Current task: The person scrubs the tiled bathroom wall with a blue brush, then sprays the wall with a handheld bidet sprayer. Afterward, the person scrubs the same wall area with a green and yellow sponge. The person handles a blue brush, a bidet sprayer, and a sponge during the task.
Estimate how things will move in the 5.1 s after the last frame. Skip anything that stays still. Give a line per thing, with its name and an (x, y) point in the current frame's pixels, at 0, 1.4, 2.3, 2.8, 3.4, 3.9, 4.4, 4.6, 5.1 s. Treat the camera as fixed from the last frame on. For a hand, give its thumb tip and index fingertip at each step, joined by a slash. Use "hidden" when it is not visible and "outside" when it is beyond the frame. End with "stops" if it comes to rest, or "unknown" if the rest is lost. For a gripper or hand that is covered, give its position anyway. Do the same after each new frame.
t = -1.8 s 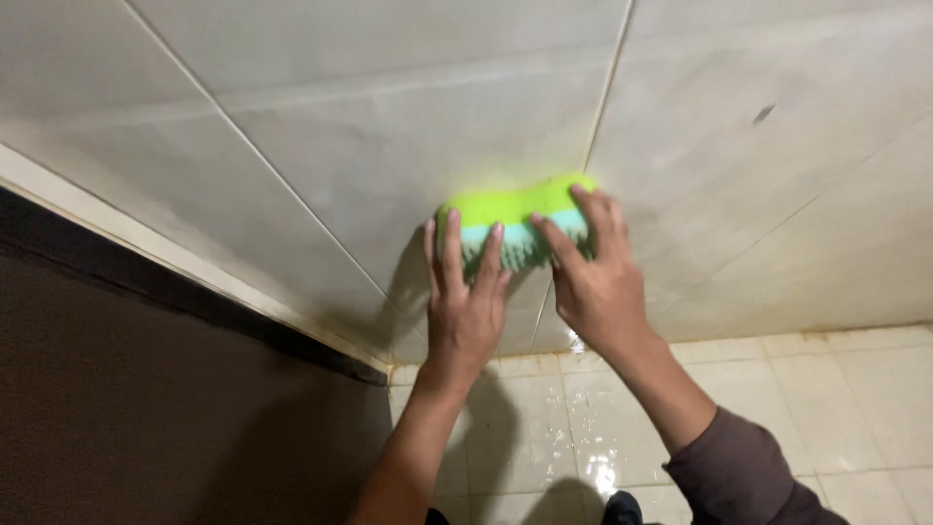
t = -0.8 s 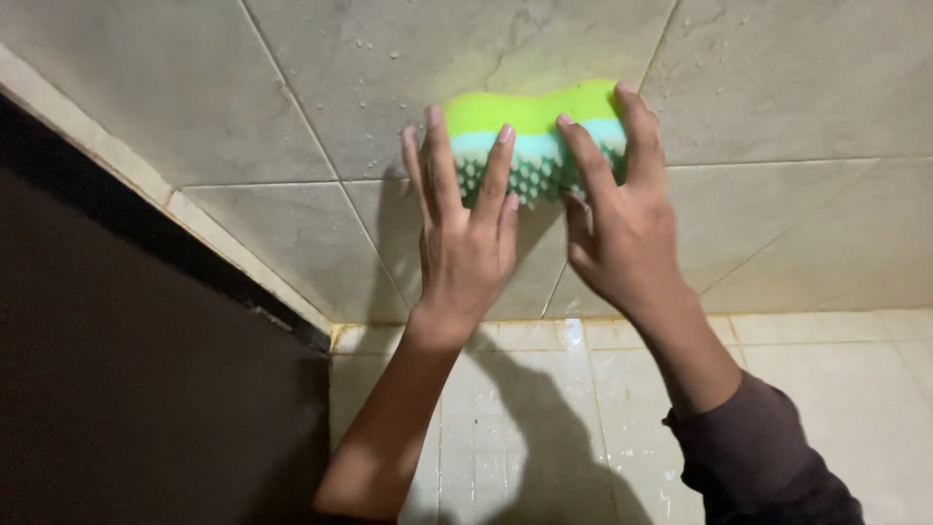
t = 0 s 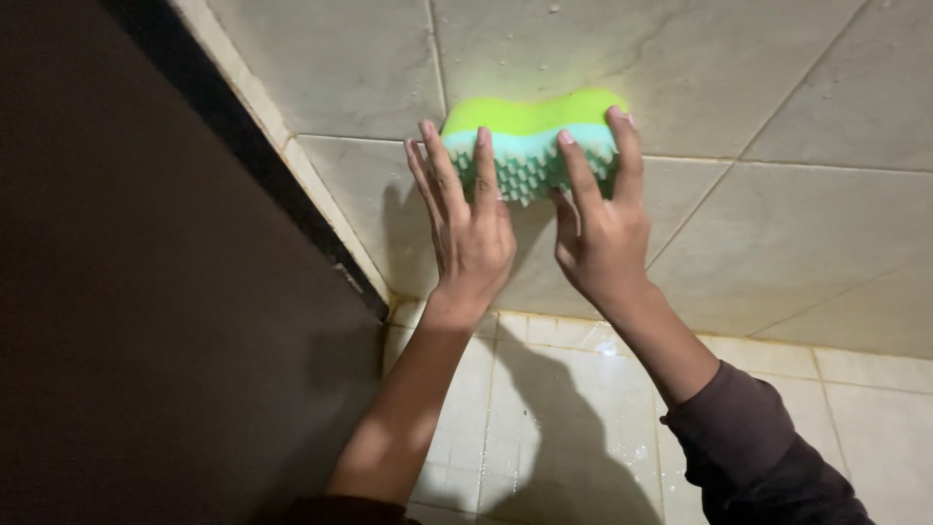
green and yellow sponge: (534, 144) (507, 151) (502, 162) (503, 167) (498, 191) (507, 205) (568, 133) (577, 135) (585, 141)
left hand: (494, 190)/(485, 133) (508, 197)/(483, 143) (486, 206)/(462, 153) (495, 208)/(471, 157) (489, 235)/(470, 184) (480, 236)/(484, 193) (492, 186)/(517, 150) (498, 191)/(529, 146) (497, 204)/(526, 148)
right hand: (563, 193)/(563, 137) (531, 183)/(555, 132) (515, 204)/(513, 149) (508, 201)/(500, 167) (507, 227)/(490, 191) (534, 236)/(509, 203) (603, 173)/(585, 139) (608, 178)/(600, 149) (605, 203)/(594, 159)

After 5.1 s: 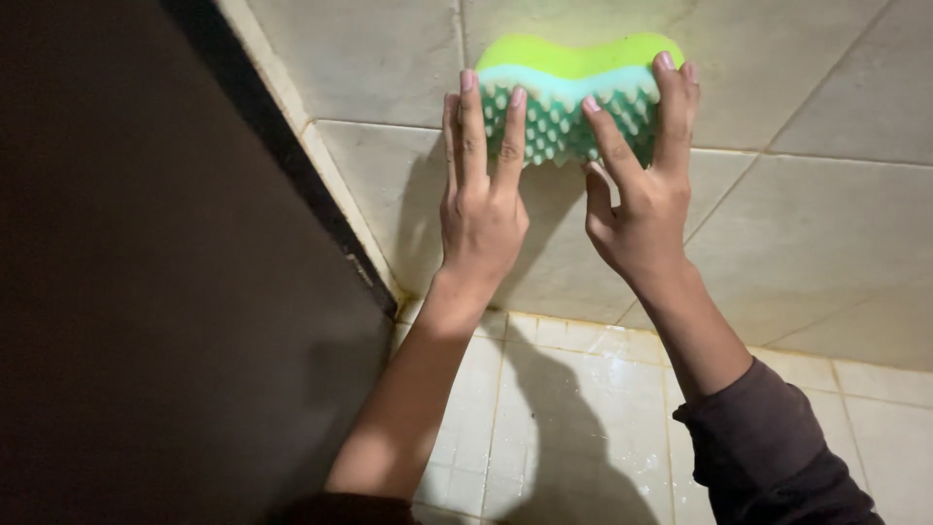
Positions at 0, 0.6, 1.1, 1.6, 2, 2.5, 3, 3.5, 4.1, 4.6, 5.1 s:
green and yellow sponge: (576, 99) (530, 125) (514, 136) (485, 86) (484, 77) (485, 77) (467, 87) (462, 88) (470, 115) (476, 174) (473, 190)
left hand: (492, 166)/(518, 102) (504, 174)/(488, 120) (489, 176)/(469, 133) (461, 123)/(439, 75) (467, 134)/(447, 80) (471, 143)/(456, 89) (471, 141)/(456, 84) (457, 145)/(444, 80) (427, 164)/(457, 111) (435, 212)/(472, 173) (429, 226)/(471, 187)
right hand: (597, 164)/(584, 116) (553, 167)/(537, 132) (548, 184)/(536, 156) (542, 128)/(522, 107) (504, 127)/(504, 66) (529, 126)/(525, 68) (489, 137)/(491, 86) (474, 119)/(470, 71) (491, 150)/(479, 104) (490, 206)/(484, 170) (486, 221)/(484, 187)

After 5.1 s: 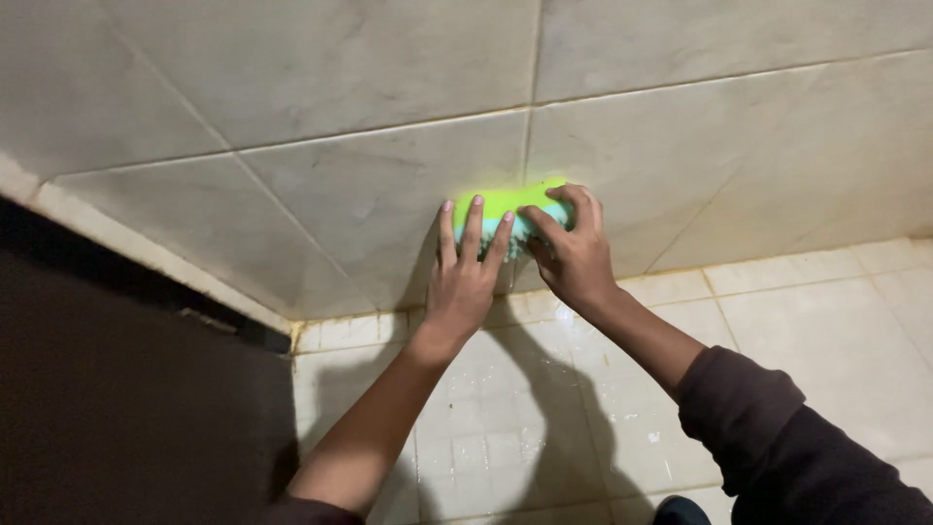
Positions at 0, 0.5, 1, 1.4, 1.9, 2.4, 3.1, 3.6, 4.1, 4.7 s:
green and yellow sponge: (512, 216) (520, 203) (520, 133) (500, 166) (470, 212) (462, 217) (481, 193) (574, 104) (529, 107) (472, 103)
left hand: (468, 259)/(511, 213) (482, 242)/(519, 195) (481, 191)/(519, 132) (464, 212)/(486, 162) (445, 248)/(466, 206) (435, 256)/(459, 209) (445, 230)/(468, 184) (492, 157)/(531, 94) (491, 162)/(485, 109) (457, 168)/(415, 109)
right hand: (529, 244)/(526, 210) (540, 221)/(534, 193) (552, 163)/(530, 128) (512, 198)/(505, 158) (494, 239)/(479, 209) (484, 239)/(474, 210) (505, 218)/(497, 187) (613, 122)/(635, 88) (556, 159)/(581, 97) (505, 165)/(491, 96)

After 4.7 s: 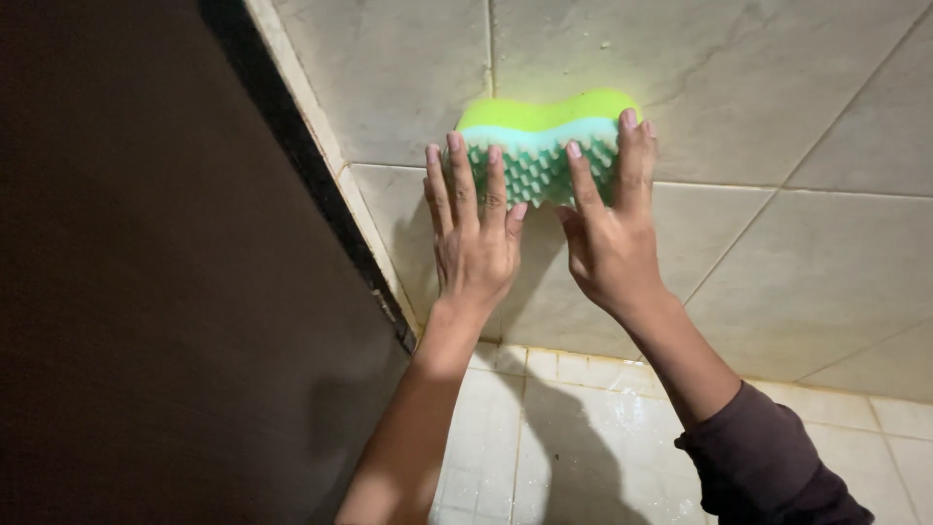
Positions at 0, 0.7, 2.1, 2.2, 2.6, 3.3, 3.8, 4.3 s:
green and yellow sponge: (548, 149) (529, 170) (524, 228) (527, 233) (542, 255) (592, 263) (584, 270) (593, 263)
left hand: (523, 203)/(497, 147) (520, 218)/(500, 165) (507, 267)/(489, 221) (512, 274)/(492, 228) (529, 298)/(515, 252) (576, 313)/(576, 264) (573, 308)/(577, 269) (538, 305)/(584, 268)
right hand: (568, 207)/(567, 146) (544, 205)/(532, 162) (550, 260)/(513, 226) (557, 267)/(518, 233) (572, 283)/(543, 254) (627, 287)/(606, 257) (617, 297)/(602, 266) (621, 286)/(610, 261)

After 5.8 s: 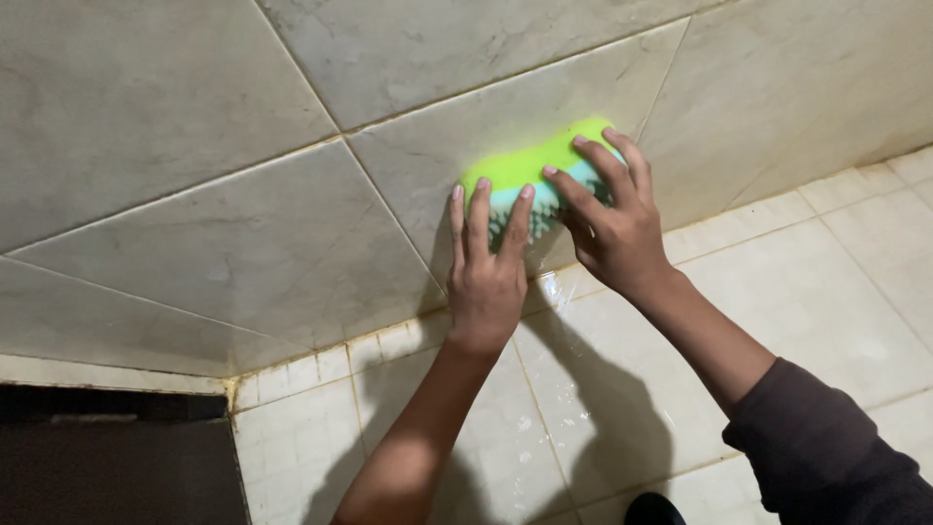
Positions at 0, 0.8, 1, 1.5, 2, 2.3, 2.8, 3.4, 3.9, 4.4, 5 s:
green and yellow sponge: (539, 179) (535, 218) (529, 227) (526, 240) (520, 235) (520, 213) (504, 201) (517, 218) (525, 230) (530, 236) (539, 180)
left hand: (512, 239)/(531, 191) (499, 271)/(527, 221) (499, 274)/(518, 229) (488, 285)/(506, 241) (491, 277)/(502, 237) (484, 265)/(501, 213) (485, 252)/(481, 202) (497, 257)/(495, 216) (504, 270)/(504, 226) (513, 270)/(511, 231) (518, 221)/(519, 179)
right hand: (562, 212)/(547, 173) (556, 242)/(541, 211) (549, 252)/(533, 223) (544, 263)/(525, 237) (541, 254)/(525, 230) (544, 233)/(532, 208) (538, 218)/(506, 195) (547, 234)/(513, 212) (543, 253)/(517, 226) (549, 250)/(527, 230) (561, 203)/(547, 179)

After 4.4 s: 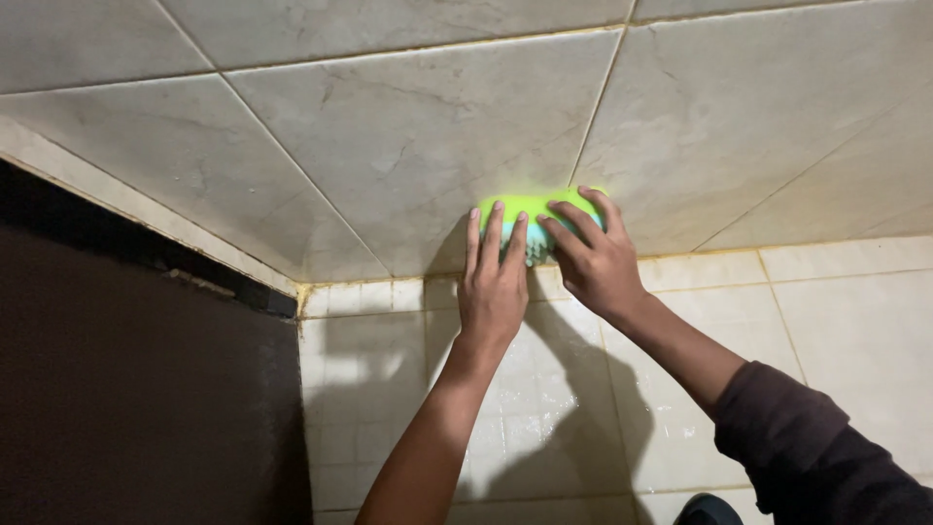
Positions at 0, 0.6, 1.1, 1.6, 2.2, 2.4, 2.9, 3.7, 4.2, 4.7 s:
green and yellow sponge: (542, 225) (569, 171) (551, 194) (532, 224) (516, 239) (517, 240) (519, 244) (544, 226) (587, 183) (581, 196)
left hand: (517, 256)/(524, 216) (537, 210)/(549, 166) (528, 238)/(533, 192) (515, 256)/(518, 221) (492, 273)/(506, 237) (490, 275)/(507, 239) (493, 275)/(508, 241) (510, 261)/(531, 226) (558, 224)/(570, 176) (552, 229)/(567, 191)
right hand: (559, 243)/(541, 218) (586, 199)/(578, 172) (576, 223)/(557, 195) (556, 245)/(540, 224) (539, 262)/(526, 239) (541, 263)/(527, 239) (543, 264)/(527, 242) (575, 247)/(556, 223) (610, 201)/(599, 177) (604, 216)/(591, 191)

